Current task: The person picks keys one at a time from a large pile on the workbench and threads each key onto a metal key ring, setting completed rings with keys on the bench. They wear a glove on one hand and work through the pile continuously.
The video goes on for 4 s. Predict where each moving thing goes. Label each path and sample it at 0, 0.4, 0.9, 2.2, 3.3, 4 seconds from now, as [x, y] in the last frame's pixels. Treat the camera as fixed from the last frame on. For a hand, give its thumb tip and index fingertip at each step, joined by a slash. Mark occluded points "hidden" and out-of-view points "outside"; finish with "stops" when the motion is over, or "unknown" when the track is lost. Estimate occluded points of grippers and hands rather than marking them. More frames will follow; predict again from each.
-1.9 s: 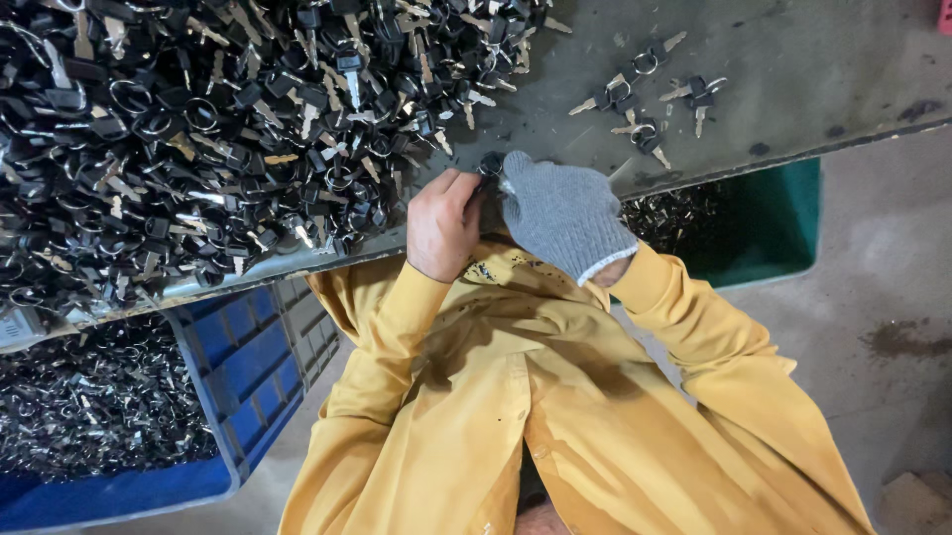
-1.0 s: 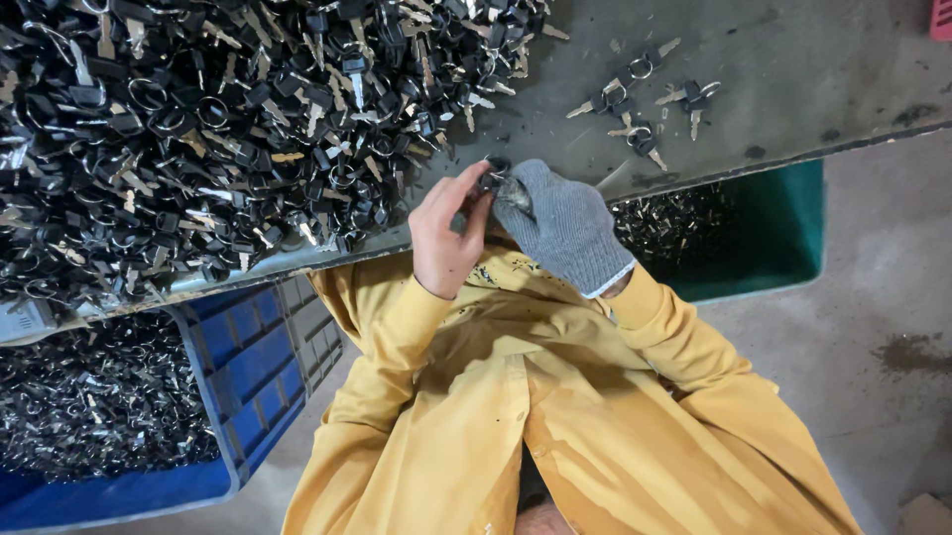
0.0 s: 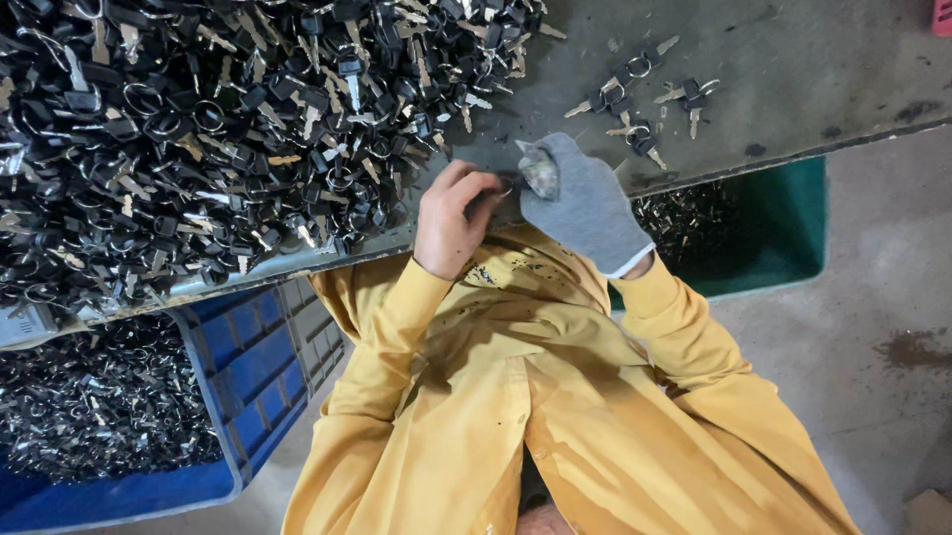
small knife with wrapped handle: [537, 169] [507, 192] [505, 200] [510, 197] [516, 210] [518, 205]
right hand: [526, 188]/[539, 150] [497, 203]/[519, 192] [503, 206]/[516, 191] [504, 208]/[523, 185] [503, 218]/[520, 193] [506, 217]/[525, 199]

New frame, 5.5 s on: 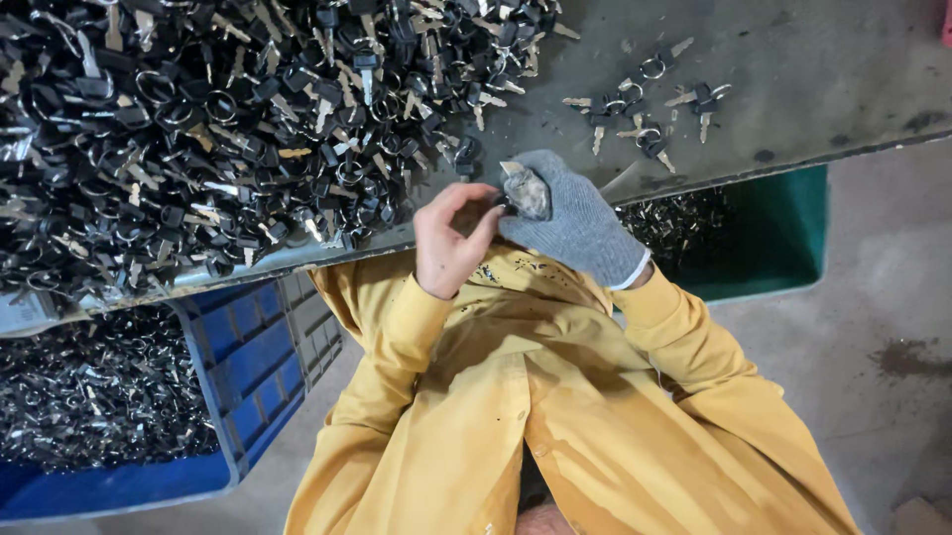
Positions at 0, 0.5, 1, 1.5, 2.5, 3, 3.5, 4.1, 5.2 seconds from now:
small knife with wrapped handle: [525, 189] [564, 163] [521, 194] [522, 191] [524, 186] [510, 187] [514, 201] hidden [530, 195]
black-headed keys on ring: [498, 201] [512, 190] [501, 163] [507, 169] [503, 168] [501, 172] [505, 163] stops
left hand: [495, 208]/[492, 188] [495, 201]/[501, 188] [493, 196]/[490, 184] [490, 196]/[491, 180] [490, 201]/[488, 184] [487, 207]/[490, 186] [485, 203]/[489, 165] [486, 206]/[492, 178] [491, 196]/[491, 176]
right hand: [505, 224]/[514, 166] [555, 178]/[567, 143] [512, 203]/[532, 190] [523, 194]/[541, 189] [515, 198]/[541, 181] [510, 199]/[528, 182] [513, 214]/[529, 192] [514, 216]/[531, 198] [528, 206]/[550, 187]

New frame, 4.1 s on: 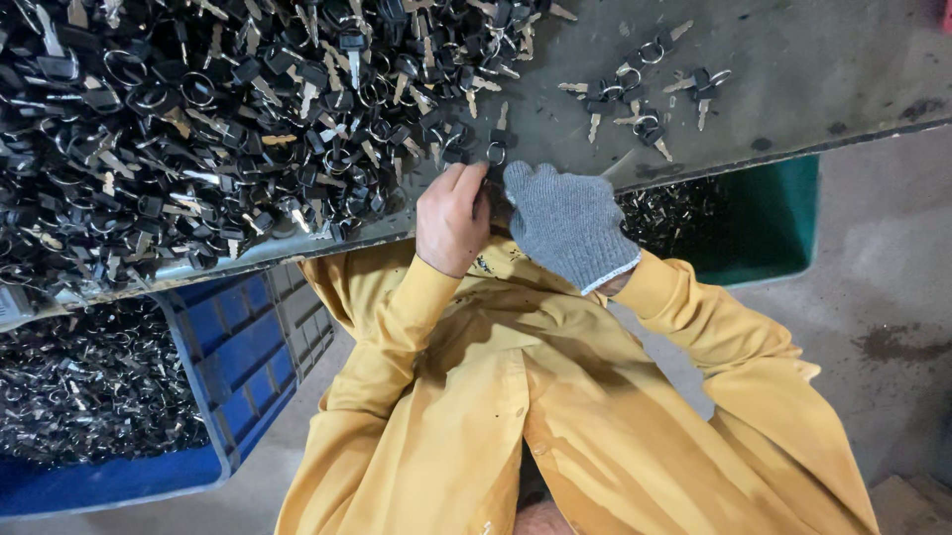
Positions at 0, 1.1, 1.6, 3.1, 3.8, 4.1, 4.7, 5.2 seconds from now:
small knife with wrapped handle: hidden [524, 183] [532, 179] [517, 178] [513, 192] [508, 184] [506, 187] [502, 177]
black-headed keys on ring: [497, 153] [497, 150] [515, 159] [502, 152] [568, 108] stops
black-headed keys on ring: [454, 143] [454, 143] [454, 143] [454, 143] [494, 160] stops
left hand: [479, 195]/[485, 166] [484, 184]/[484, 164] [503, 177]/[501, 150] [482, 181]/[482, 169] [477, 185]/[473, 172] [477, 189]/[472, 177] [474, 189]/[476, 174] [475, 187]/[478, 170]
right hand: [507, 205]/[525, 186] [521, 195]/[544, 175] [522, 197]/[535, 168] [512, 189]/[535, 173] [509, 199]/[529, 190] [500, 195]/[522, 182] [507, 204]/[528, 186] [496, 195]/[520, 173]

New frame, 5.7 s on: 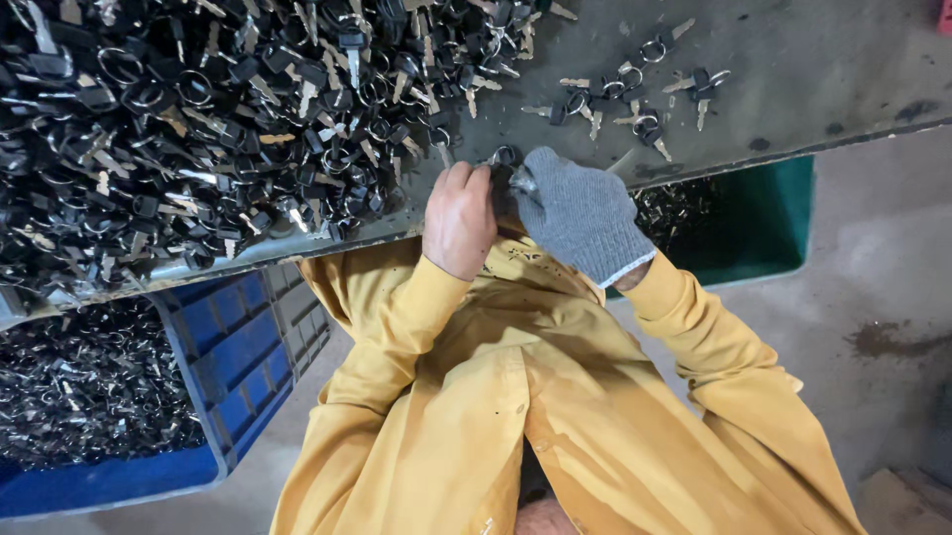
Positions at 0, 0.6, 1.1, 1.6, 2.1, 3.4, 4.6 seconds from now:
small knife with wrapped handle: [522, 181] [513, 174] [517, 183] [511, 198] [517, 196] [515, 184] [505, 190]
left hand: [480, 192]/[486, 168] [483, 206]/[492, 180] [486, 198]/[489, 179] [488, 192]/[488, 164] [493, 188]/[486, 154] [480, 198]/[476, 180] [476, 191]/[469, 180]
right hand: [517, 193]/[539, 178] [514, 193]/[535, 174] [513, 187]/[531, 174] [509, 203]/[528, 187] [514, 212]/[526, 185] [509, 197]/[533, 184] [501, 195]/[520, 179]

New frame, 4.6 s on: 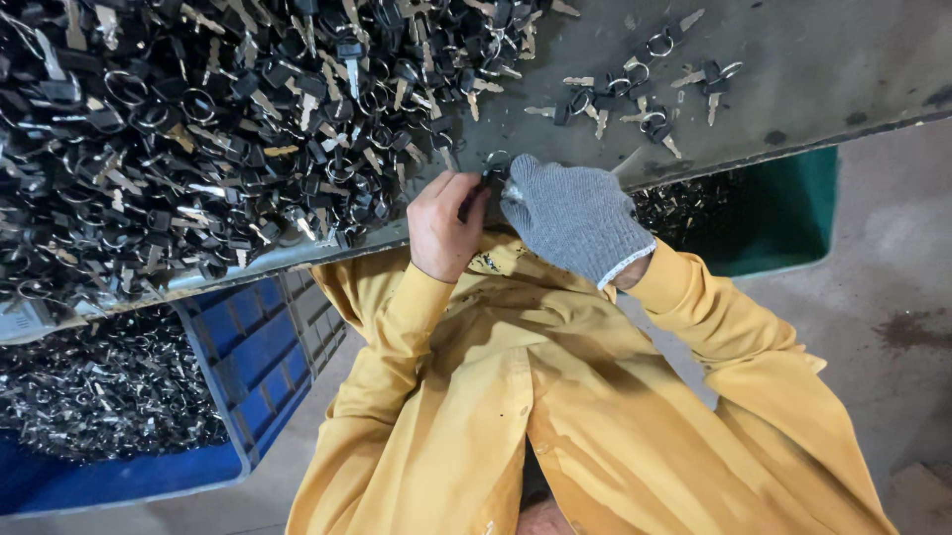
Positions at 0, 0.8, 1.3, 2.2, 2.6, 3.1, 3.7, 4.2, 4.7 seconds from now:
small knife with wrapped handle: [512, 190] [527, 176] [560, 130] [505, 180] [505, 186] [510, 178] [515, 182] hidden hidden
black-headed keys on ring: [494, 171] [494, 169] [535, 154] [618, 122] stops
black-headed keys on ring: [442, 140] [442, 140] [440, 148] [487, 170] [496, 164] [499, 155] stops
left hand: [483, 191]/[476, 181] [483, 188]/[476, 177] [446, 161]/[435, 128] [477, 185]/[470, 170] [479, 190]/[478, 176] [477, 189]/[481, 167] [483, 194]/[485, 181] [484, 189]/[481, 166] [485, 188]/[488, 162]
right hand: [508, 196]/[526, 179] [517, 187]/[546, 167] [541, 148]/[565, 119] [496, 195]/[517, 174] [510, 200]/[529, 181] [511, 192]/[529, 175] [513, 193]/[526, 173] [506, 207]/[523, 186] [514, 213]/[529, 193]

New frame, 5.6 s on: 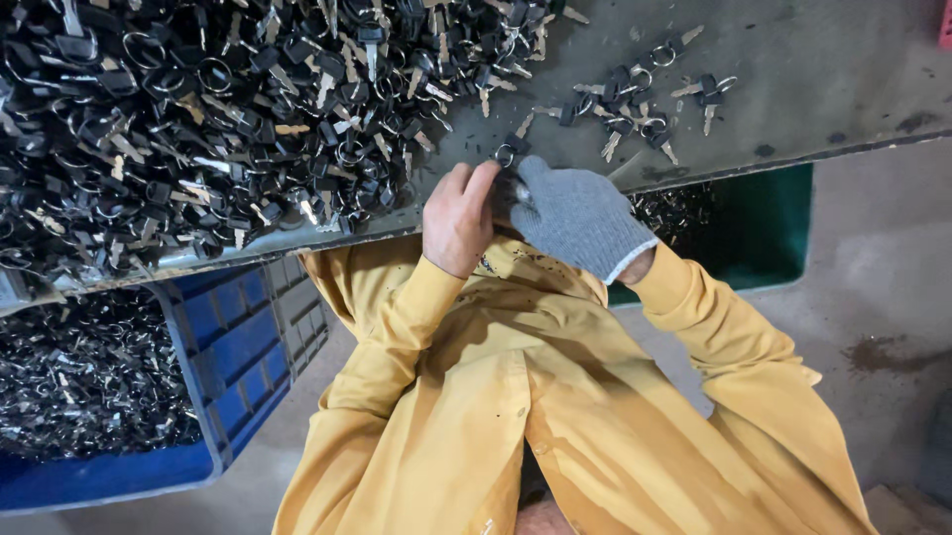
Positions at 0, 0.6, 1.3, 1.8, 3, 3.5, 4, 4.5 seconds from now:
small knife with wrapped handle: [519, 192] [508, 189] [533, 186] [522, 183] [495, 178] [547, 148] [572, 132] [544, 138]
black-headed keys on ring: [504, 156] [495, 151] [493, 147] [501, 160] [483, 161] [526, 132] [572, 101] [619, 70]
black-headed keys on ring: hidden hidden hidden hidden hidden [483, 125] [475, 148] [502, 163]
left hand: [483, 195]/[491, 165] [480, 196]/[487, 165] [476, 171]/[500, 134] [485, 178]/[480, 153] [463, 188]/[465, 168] [486, 142]/[481, 114] [469, 154]/[470, 140] [475, 176]/[488, 160]
right hand: [511, 205]/[534, 185] [515, 195]/[525, 179] [516, 208]/[524, 169] [511, 193]/[536, 178] [495, 189]/[512, 172] [531, 172]/[554, 138] [551, 150]/[580, 118] [538, 152]/[556, 118]

